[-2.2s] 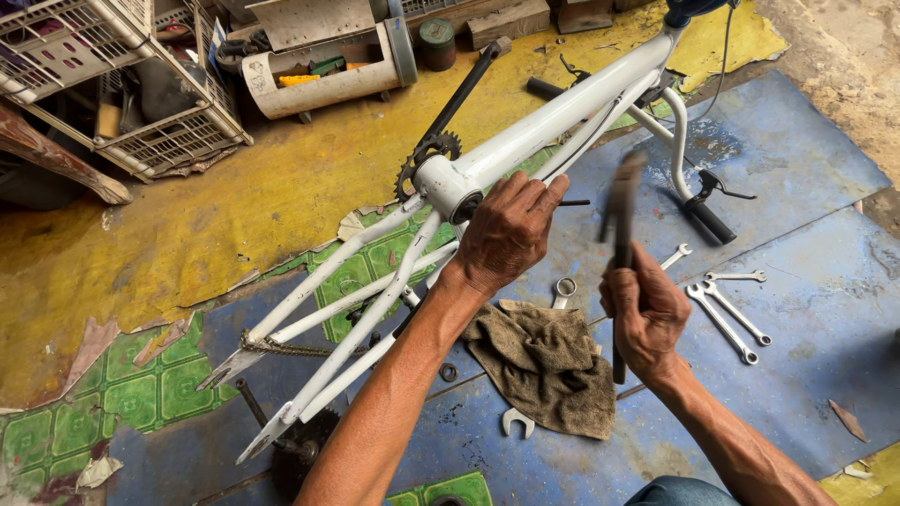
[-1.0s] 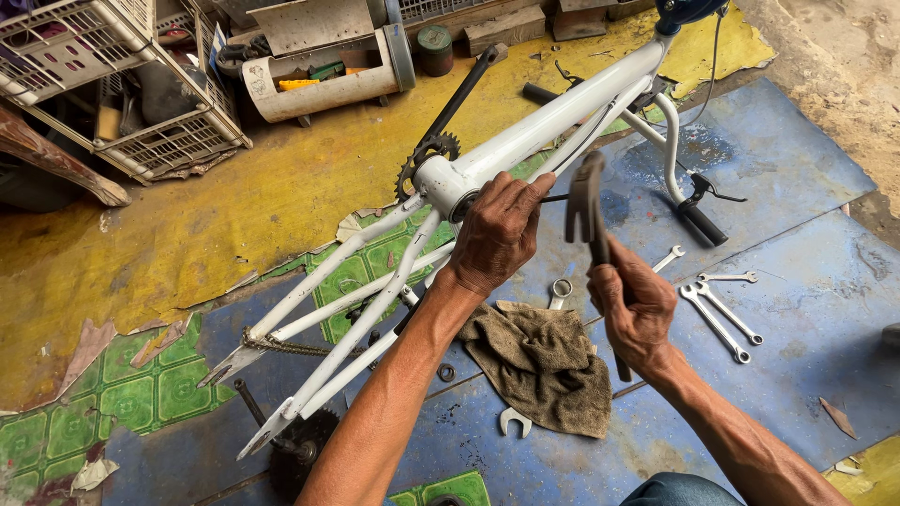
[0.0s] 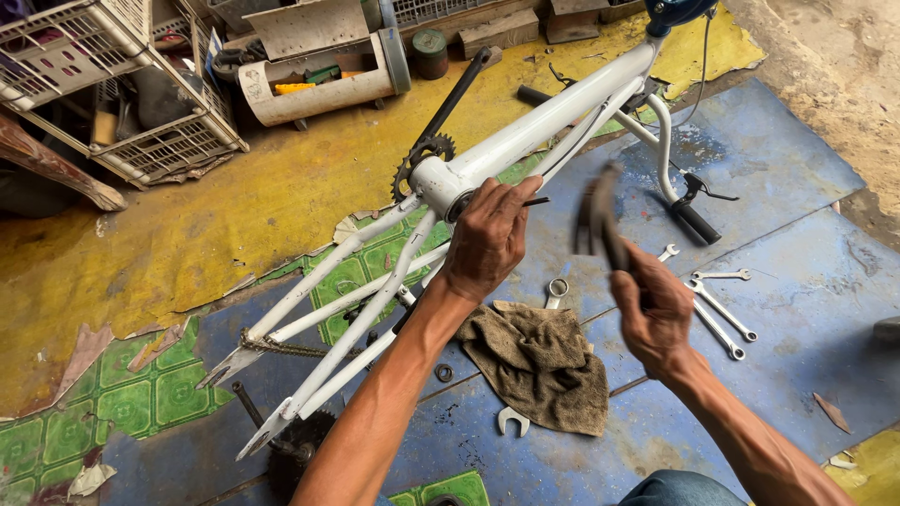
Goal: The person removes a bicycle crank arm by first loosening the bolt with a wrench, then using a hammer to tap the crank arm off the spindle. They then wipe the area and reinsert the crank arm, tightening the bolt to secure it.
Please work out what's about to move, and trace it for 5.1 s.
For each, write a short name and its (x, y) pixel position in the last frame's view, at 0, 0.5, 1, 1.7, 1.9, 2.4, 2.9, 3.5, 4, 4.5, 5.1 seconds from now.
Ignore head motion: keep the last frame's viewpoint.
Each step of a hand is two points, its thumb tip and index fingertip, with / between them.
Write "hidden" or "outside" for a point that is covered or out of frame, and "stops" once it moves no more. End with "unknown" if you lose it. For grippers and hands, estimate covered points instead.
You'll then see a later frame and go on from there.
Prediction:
claw hammer: hidden (701, 380) (685, 444) stops
thin metal punch: (530, 202) (375, 321) (340, 318) (231, 308) (315, 303) (389, 298) (407, 259) stops
left hand: (523, 202)/(539, 173) (445, 303)/(430, 285) (511, 321)/(523, 282) (278, 242)/(253, 200) (345, 259)/(328, 222) (415, 273)/(400, 239) (426, 244)/(410, 246) (425, 243)/(406, 259) (423, 243)/(406, 259) (424, 242)/(407, 258) (425, 244)/(410, 242)
right hand: (617, 277)/(618, 248) (702, 395)/(717, 383) (638, 330)/(657, 295) (500, 327)/(479, 305) (525, 297)/(523, 275) (502, 257)/(509, 221) (444, 220)/(439, 200) (448, 210)/(443, 184) (453, 198)/(452, 173) (452, 203)/(451, 177) (543, 278)/(545, 251)

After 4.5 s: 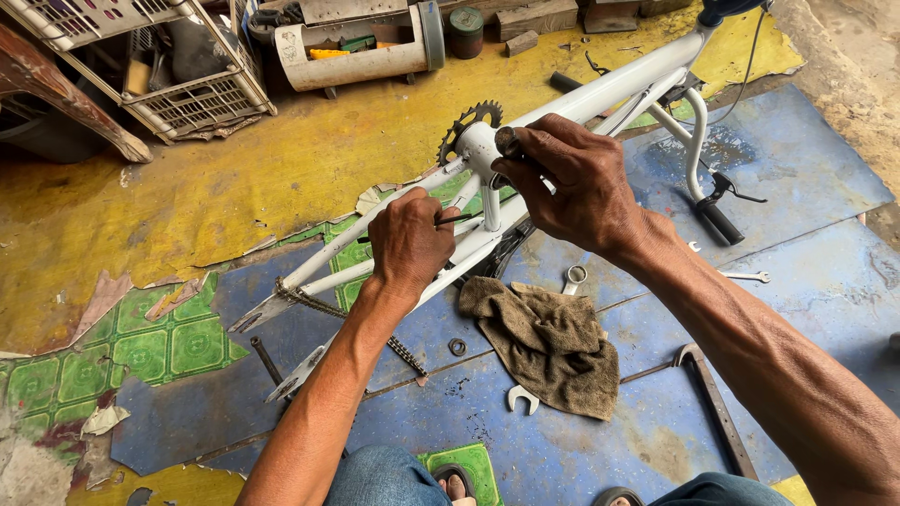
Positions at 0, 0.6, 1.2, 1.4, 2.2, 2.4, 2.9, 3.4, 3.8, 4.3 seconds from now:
claw hammer: (716, 401) (716, 401) (712, 388) (710, 385) (697, 295) (711, 267) (699, 259) (655, 235) (645, 230) (660, 209)
thin metal punch: (442, 221) (441, 225) (426, 142) (500, 85) (625, 137) (633, 144) (630, 162) (629, 157) (625, 151) (620, 121)
left hand: (455, 213)/(437, 227) (457, 213)/(442, 210) (462, 121)/(476, 143) (529, 88)/(528, 92) (624, 145)/(622, 158) (630, 149)/(631, 161) (630, 167)/(627, 173) (624, 164)/(619, 173) (624, 161)/(617, 169) (615, 130)/(619, 140)
right hand: (500, 166)/(503, 139) (568, 260)/(572, 233) (694, 415)/(725, 407) (700, 409)/(729, 414) (699, 336)/(717, 322) (714, 314)/(727, 299) (707, 294)/(711, 276) (677, 258)/(667, 243) (666, 258)/(660, 245) (671, 247)/(668, 230)

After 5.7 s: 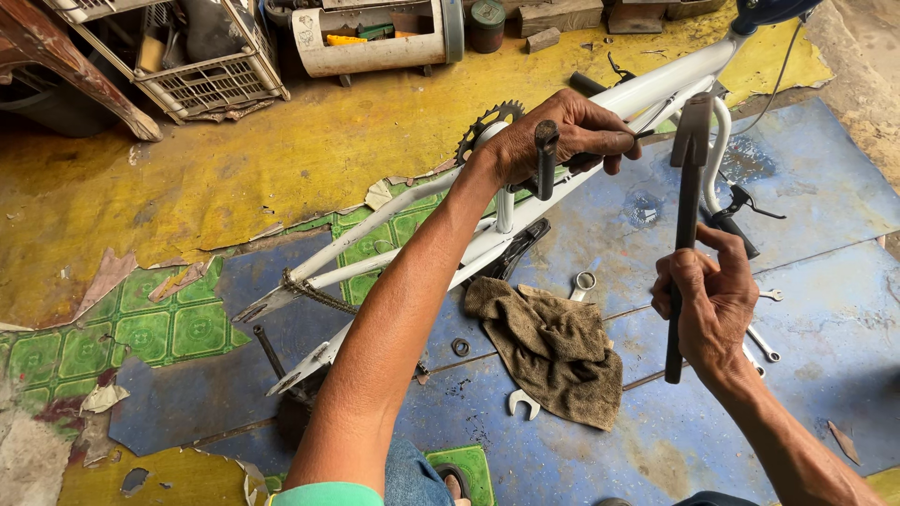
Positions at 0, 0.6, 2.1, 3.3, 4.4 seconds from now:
claw hammer: (686, 218) (689, 301) (729, 414) stops
thin metal punch: (636, 136) hidden (517, 125) (500, 387) (500, 387)
dirty brown rag: (550, 349) (550, 349) (550, 349) (582, 309) (579, 330)
left hand: (633, 145)/(636, 153) (540, 81)/(550, 88) (550, 104)/(552, 97) (541, 308)/(560, 314) (531, 276)/(559, 283)
right hand: (678, 255)/(679, 231) (687, 333)/(706, 315) (580, 320)/(576, 298) (556, 323)/(549, 315) (652, 268)/(600, 260)

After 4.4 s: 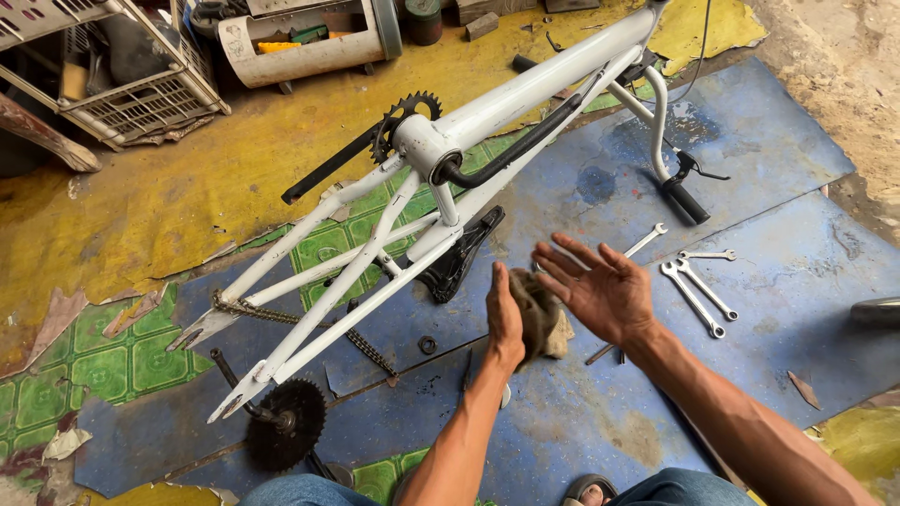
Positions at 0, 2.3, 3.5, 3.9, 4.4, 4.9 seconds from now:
dirty brown rag: (534, 315) (640, 322) (540, 337) (530, 341) stops
dark metal lock nut: (426, 344) (426, 344) (426, 344) (427, 346) (432, 346) (515, 242)
left hand: (489, 266)/(521, 269) (600, 295)/(643, 298) (523, 315)/(511, 303) (431, 350)/(409, 338) (437, 348)/(429, 341) (533, 254)/(527, 250)

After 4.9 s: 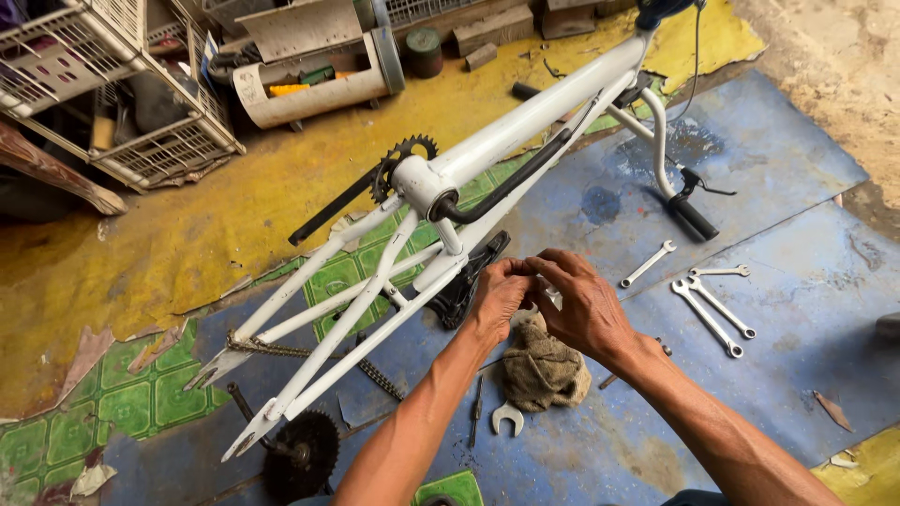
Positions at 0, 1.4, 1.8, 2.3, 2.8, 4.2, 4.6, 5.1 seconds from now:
black one-piece crank with chainring: (419, 183) (419, 183) (419, 183) (423, 184) (430, 183) (436, 175) (429, 178) (427, 179)
dark metal lock nut: (517, 270) (487, 251) (502, 245) hidden hidden hidden hidden hidden
flat metal washer: hidden (571, 133) (577, 137) (602, 149) (595, 197) (490, 276) (482, 226) (474, 213)
left hand: (539, 278)/(533, 273) (518, 250)/(506, 247) (531, 245)/(518, 245) (531, 248)/(518, 241) (527, 251)/(520, 235) (472, 288)/(462, 292) (472, 250)/(469, 253) (471, 242)/(468, 250)
right hand: (538, 297)/(529, 260) (577, 147)/(569, 121) (584, 148)/(577, 129) (609, 159)/(605, 155) (605, 208)/(601, 208) (495, 264)/(493, 263) (493, 229)/(493, 226) (476, 224)/(487, 210)

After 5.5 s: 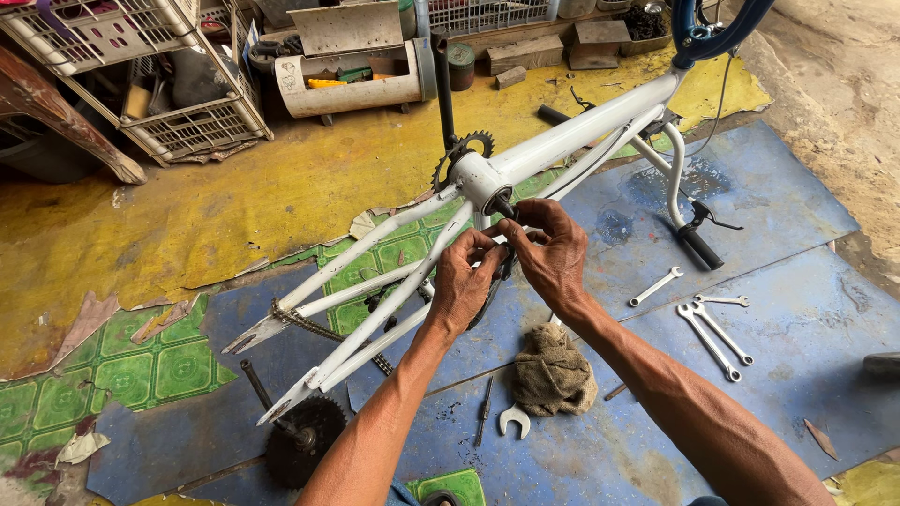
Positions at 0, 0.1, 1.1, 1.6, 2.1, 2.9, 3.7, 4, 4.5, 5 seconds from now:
dark metal lock nut: hidden hidden hidden hidden hidden hidden (429, 191) (424, 197) (436, 199) (451, 197)
left hand: (503, 248)/(497, 256) (504, 250)/(498, 257) (504, 258)/(501, 251) (504, 258)/(501, 254) (504, 258)/(502, 255) (505, 258)/(500, 258) (428, 194)/(425, 198) (421, 194)/(420, 203) (434, 197)/(430, 206) (446, 199)/(444, 203)
right hand: (502, 224)/(516, 208) (499, 219)/(514, 204) (496, 217)/(511, 198) (498, 210)/(509, 195) (497, 209)/(509, 195) (501, 222)/(514, 201) (474, 298)/(472, 273) (481, 297)/(471, 242) (562, 248)/(574, 216) (547, 290)/(534, 250)

